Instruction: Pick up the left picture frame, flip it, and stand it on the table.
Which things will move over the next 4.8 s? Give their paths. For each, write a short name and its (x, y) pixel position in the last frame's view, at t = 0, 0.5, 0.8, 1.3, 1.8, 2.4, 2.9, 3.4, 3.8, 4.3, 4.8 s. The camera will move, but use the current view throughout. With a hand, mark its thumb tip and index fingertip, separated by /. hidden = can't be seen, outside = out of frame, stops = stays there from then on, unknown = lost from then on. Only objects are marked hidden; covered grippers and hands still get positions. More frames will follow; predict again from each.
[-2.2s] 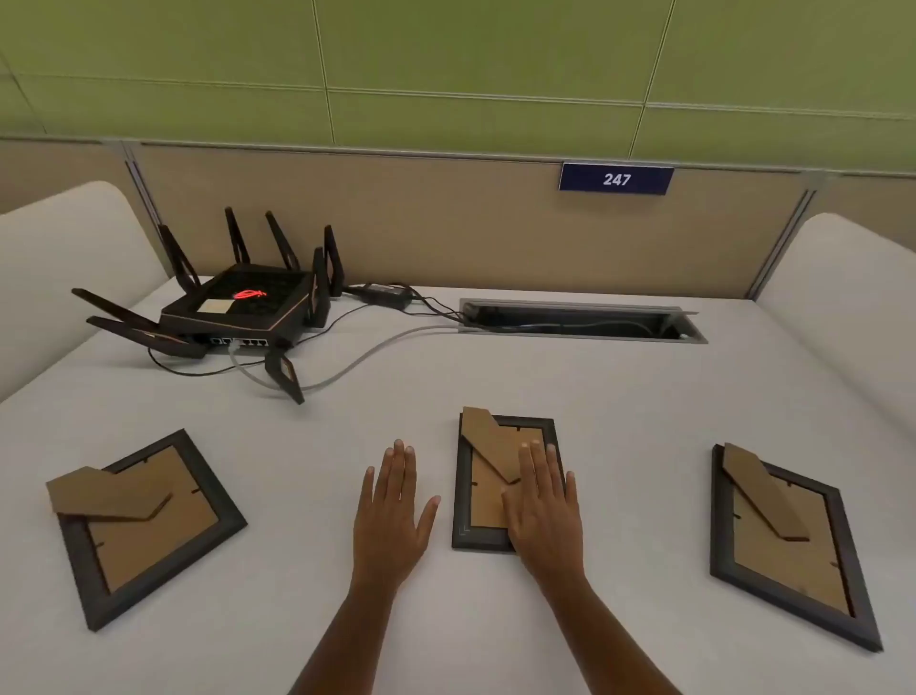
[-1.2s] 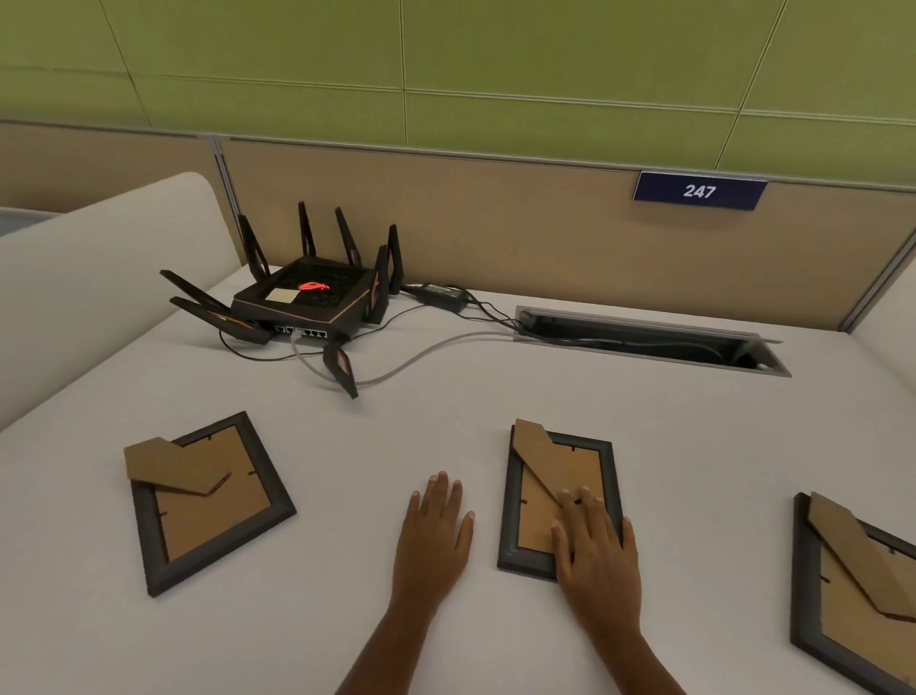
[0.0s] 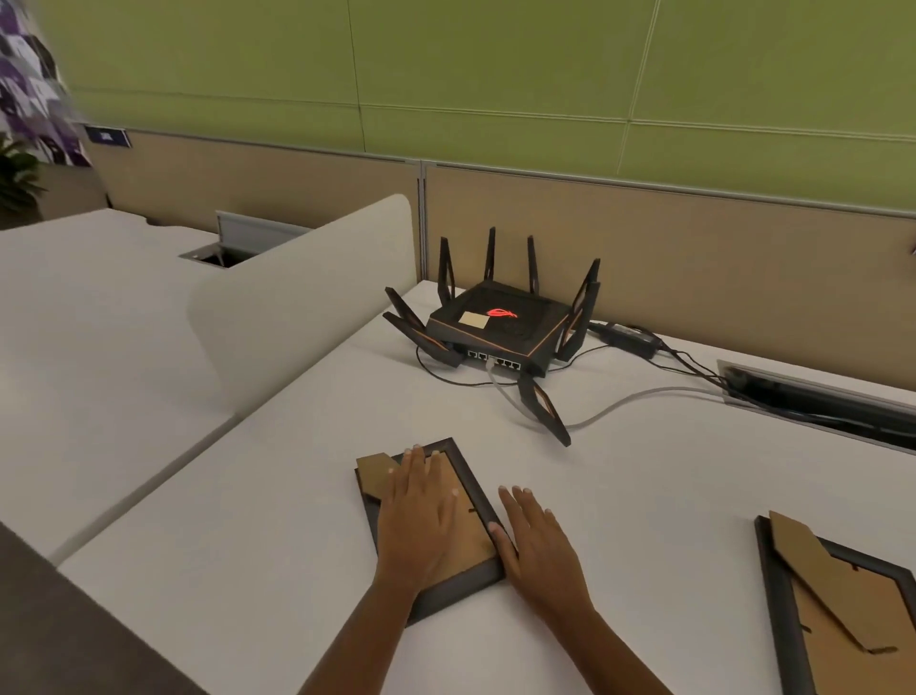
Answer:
dark wooden picture frame with birthday print: (437, 527) (437, 527) (432, 528) (447, 515) (457, 507) (461, 475) (454, 468) hidden hidden hidden hidden
left hand: (446, 477)/(434, 492) (406, 499)/(387, 490) (406, 481)/(375, 451) (399, 474)/(385, 460) (410, 473)/(395, 470) (409, 442)/(424, 452) (445, 459)/(464, 476) unknown
right hand: (497, 530)/(500, 485) (480, 538)/(484, 489) (483, 517)/(487, 533) (488, 505)/(503, 521) (502, 510)/(515, 501) (501, 465)/(509, 446) (487, 431)/(476, 400) unknown

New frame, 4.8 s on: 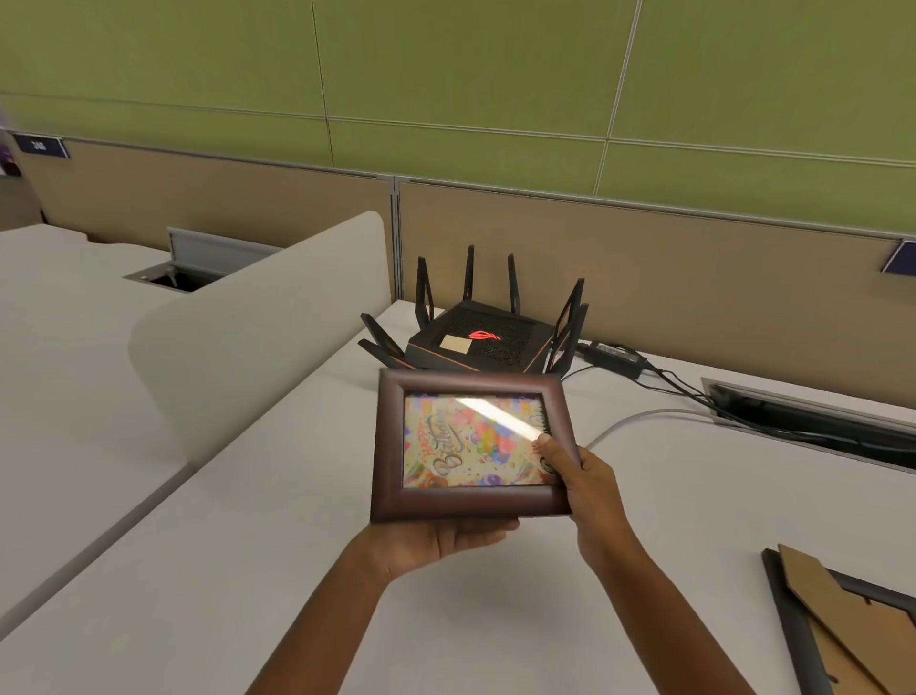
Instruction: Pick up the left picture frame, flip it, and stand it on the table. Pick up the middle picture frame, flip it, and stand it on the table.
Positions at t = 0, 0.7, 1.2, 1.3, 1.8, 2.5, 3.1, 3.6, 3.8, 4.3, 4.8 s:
dark wooden picture frame with birthday print: hidden (479, 446) (502, 478) (503, 478) (477, 476) (499, 465) (520, 483) (541, 504) stops

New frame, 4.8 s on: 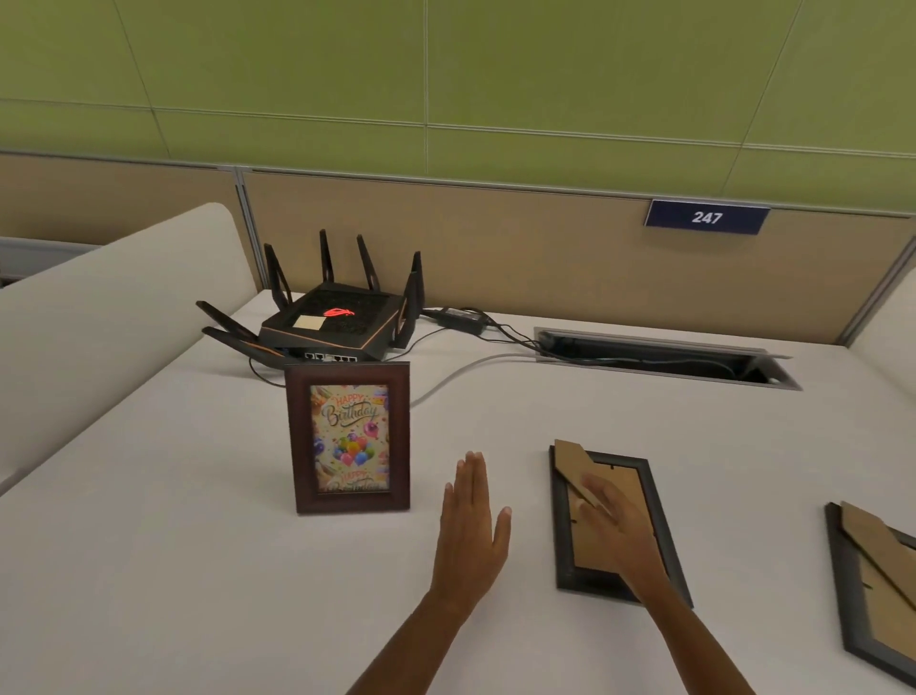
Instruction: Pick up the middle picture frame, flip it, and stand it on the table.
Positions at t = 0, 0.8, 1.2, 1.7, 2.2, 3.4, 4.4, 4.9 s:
dark wooden picture frame with flower print: (615, 522) (603, 521) (615, 512) (639, 467) (643, 447) (567, 467) (525, 439) (529, 436)
left hand: (506, 494)/(479, 444) (599, 538)/(556, 497) (574, 529)/(552, 496) (601, 479)/(593, 458) (565, 412)/(582, 423) (497, 445)/(534, 457) (462, 413)/(493, 426) (468, 418)/(488, 422)
right hand: (580, 504)/(581, 478) (645, 543)/(654, 517) (696, 532)/(675, 509) (713, 484)/(707, 445) (714, 479)/(722, 478) (608, 496)/(602, 474) (551, 470)/(543, 435) (550, 469)/(545, 435)

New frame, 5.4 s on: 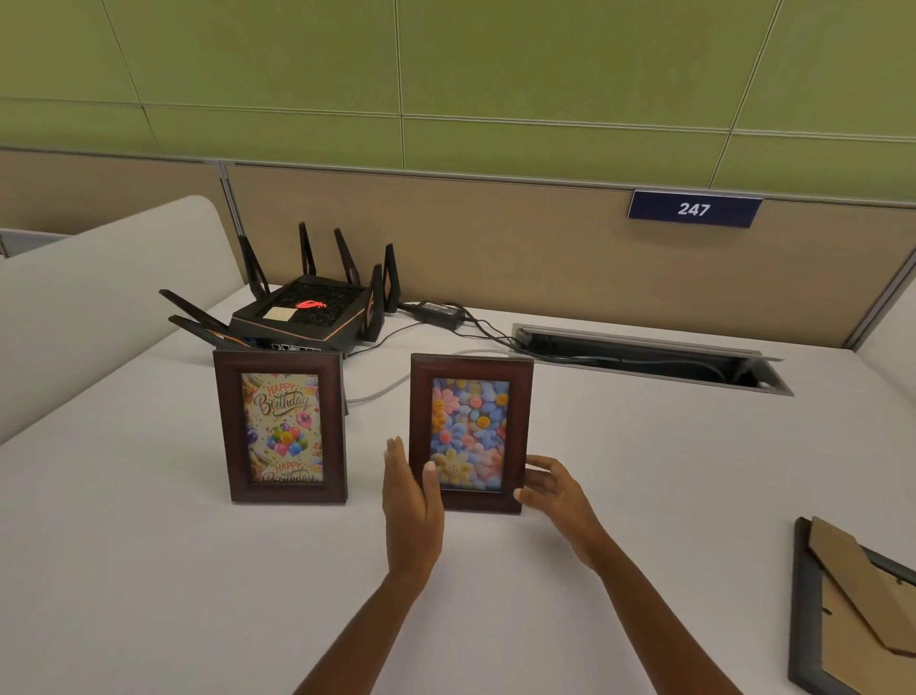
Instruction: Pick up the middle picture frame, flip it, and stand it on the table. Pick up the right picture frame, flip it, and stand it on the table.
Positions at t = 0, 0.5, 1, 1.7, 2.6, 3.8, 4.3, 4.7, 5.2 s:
dark wooden picture frame with donut print: (860, 616) (860, 616) (860, 616) (830, 620) (810, 532) (662, 467) (658, 450) (663, 461) (671, 462)
left hand: (434, 458)/(399, 434) (524, 530)/(505, 506) (699, 623)/(646, 535) (843, 639)/(781, 622) (787, 522)/(798, 531) (600, 433)/(641, 450) (597, 444)/(620, 454) (600, 454)/(624, 469) (607, 467)/(624, 478)
right hand: (511, 488)/(520, 461) (603, 558)/(589, 525) (741, 596)/(743, 591) outside outside (730, 475)/(707, 463) (709, 456)/(697, 443) (709, 462)/(698, 453) (710, 471)/(701, 461)

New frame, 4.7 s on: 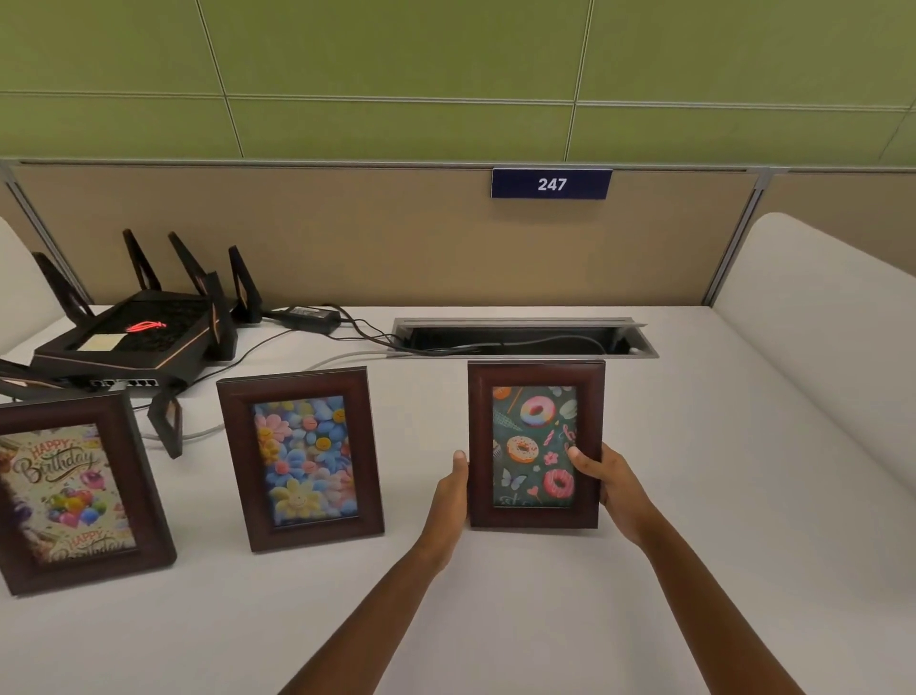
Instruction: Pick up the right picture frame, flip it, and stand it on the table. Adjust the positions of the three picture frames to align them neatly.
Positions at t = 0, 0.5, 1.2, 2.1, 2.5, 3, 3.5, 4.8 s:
dark wooden picture frame with birthday print: (69, 494) (69, 494) (69, 494) (69, 494) (69, 494) (69, 494) (78, 486) outside
left hand: (460, 455)/(492, 463) (468, 467)/(493, 473) (466, 482)/(447, 448) (187, 457)/(180, 400) (29, 475)/(1, 446) (7, 540)/(1, 526) (14, 532)/(39, 527) outside
right hand: (565, 445)/(555, 437) (568, 453)/(561, 444) (635, 442)/(644, 424) (295, 413)/(317, 363) (134, 451)/(165, 394) (156, 537)/(200, 496) (148, 532)/(159, 513) outside

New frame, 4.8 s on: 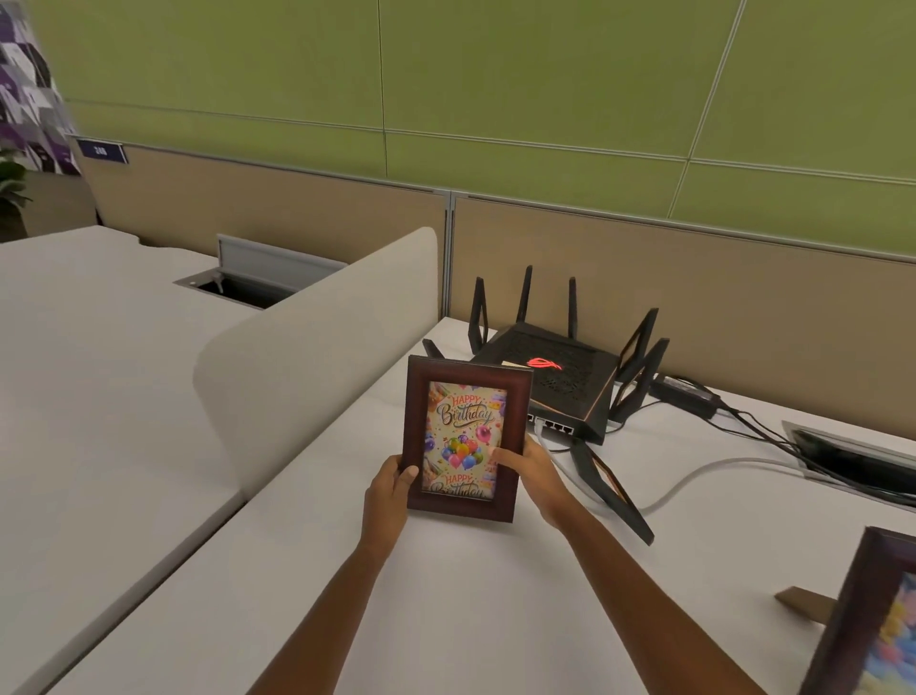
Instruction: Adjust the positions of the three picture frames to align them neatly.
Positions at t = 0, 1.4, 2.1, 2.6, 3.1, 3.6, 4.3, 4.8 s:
dark wooden picture frame with birthday print: (464, 440) (448, 425) stops
dark wooden picture frame with flower print: (880, 631) (880, 631) (880, 631) (908, 651) outside (907, 520) (884, 499) (891, 501)
left hand: (409, 466)/(414, 468) (488, 512)/(454, 475) (792, 637)/(753, 575) (857, 660)/(843, 632) (853, 632)/(840, 602) (866, 510)/(854, 497) (838, 496)/(817, 480) (824, 591)/(780, 596)
right hand: (489, 453)/(488, 432) (561, 565)/(563, 531) outside outside outside outside (900, 525)/(889, 506) (912, 622)/outside

